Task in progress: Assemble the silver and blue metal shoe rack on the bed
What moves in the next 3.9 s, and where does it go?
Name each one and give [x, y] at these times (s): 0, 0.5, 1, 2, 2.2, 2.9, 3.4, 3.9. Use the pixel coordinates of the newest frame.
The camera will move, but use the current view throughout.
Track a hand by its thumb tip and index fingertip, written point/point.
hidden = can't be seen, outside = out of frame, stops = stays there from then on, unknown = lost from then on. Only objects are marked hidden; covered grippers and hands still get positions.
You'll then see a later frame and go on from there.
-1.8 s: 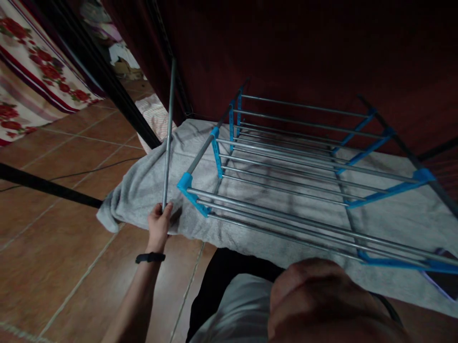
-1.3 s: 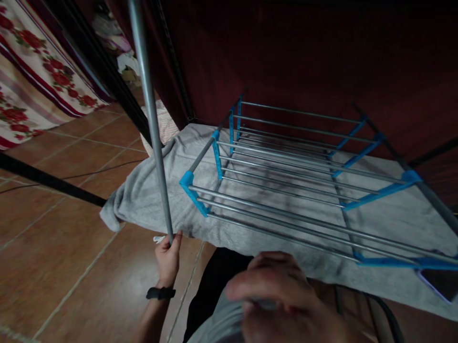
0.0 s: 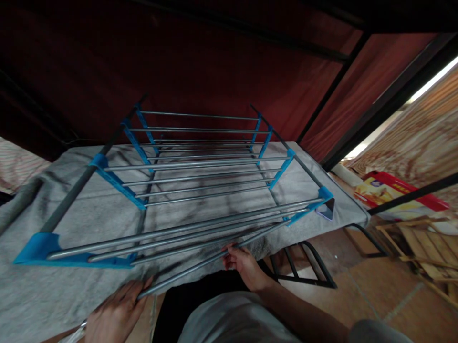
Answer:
silver metal rod: [222, 254] [215, 253] [215, 251] [215, 252] [215, 251] [213, 253] [212, 252] [208, 248]
left hand: [137, 296]/[146, 281] [157, 278]/[161, 270] [159, 274]/[164, 265] [161, 273]/[164, 264] [163, 273]/[166, 265] [164, 271]/[168, 268] [71, 301]/[76, 291] [83, 261]/[116, 258]
right hand: [230, 248]/[224, 252] [239, 240]/[234, 244] [241, 238]/[235, 242] [241, 237]/[236, 244] [242, 237]/[237, 243] [209, 263]/[199, 255] [211, 257]/[203, 252] [206, 255]/[197, 245]

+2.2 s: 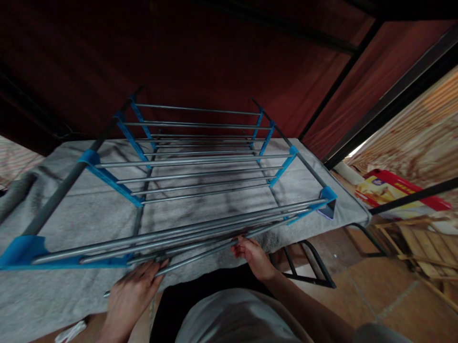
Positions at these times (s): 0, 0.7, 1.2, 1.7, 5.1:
left hand: [160, 272]/[163, 264] [161, 271]/[165, 267] [62, 304]/[67, 293] [75, 262]/[111, 259] [99, 246]/[141, 239]
right hand: [240, 237]/[235, 243] [207, 263]/[197, 255] [209, 257]/[200, 251] [203, 255]/[194, 244] [133, 264]/[133, 264]

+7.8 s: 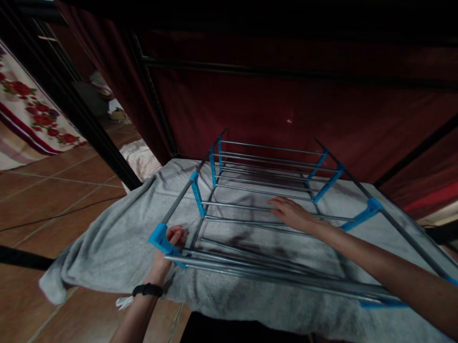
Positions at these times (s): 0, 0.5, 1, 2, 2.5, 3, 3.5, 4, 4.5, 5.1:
silver and blue shoe rack: [268, 210] [259, 205] [260, 203] [262, 203] stops
left hand: [183, 232]/[180, 229] [204, 212]/[201, 202] [203, 209]/[204, 204] [204, 209]/[205, 206] [206, 216]/[205, 213] stops
right hand: [274, 210]/[266, 205] [263, 215]/[259, 216] [263, 217]/[260, 218] [263, 215]/[260, 216] [247, 215]/[242, 209] [211, 209]/[210, 209] [206, 207]/[204, 207] [204, 203]/[202, 202] stops

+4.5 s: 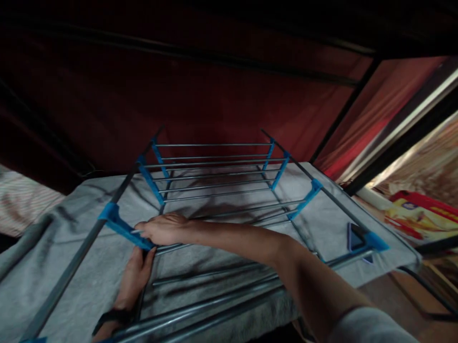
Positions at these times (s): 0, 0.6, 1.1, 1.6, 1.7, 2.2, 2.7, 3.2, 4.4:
silver metal rod: hidden hidden [227, 234] [224, 236] [230, 232] [228, 233] [227, 227] [229, 226] [217, 225]
left hand: [155, 248]/[152, 241] [155, 249]/[156, 242] [159, 251]/[156, 243] [155, 258]/[157, 242] [154, 259]/[156, 243] [146, 253]/[152, 244] [156, 251]/[156, 244] [155, 251]/[156, 244] [154, 247]/[156, 239]
right hand: [140, 239]/[139, 234] [143, 237]/[145, 235] [155, 233]/[158, 233] [187, 262]/[173, 264] [204, 249]/[192, 249] [216, 238]/[209, 237] [206, 239]/[211, 234] [208, 239]/[213, 236] [163, 244]/[154, 243]

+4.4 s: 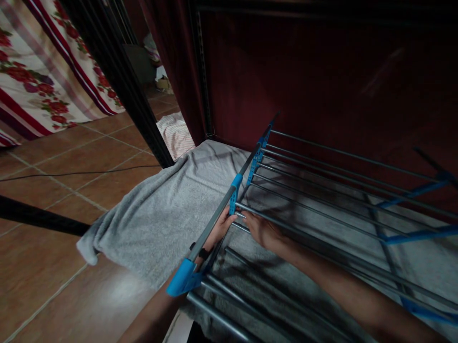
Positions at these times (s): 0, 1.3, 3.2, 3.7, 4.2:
silver and blue shoe rack: [315, 224] [315, 226] [308, 230] [308, 230] hidden
left hand: [236, 216]/[237, 210] [232, 229]/[235, 220] [218, 220]/[217, 212] unknown
right hand: [245, 220]/[237, 214] [279, 250]/[272, 244] outside/[371, 331] outside unknown

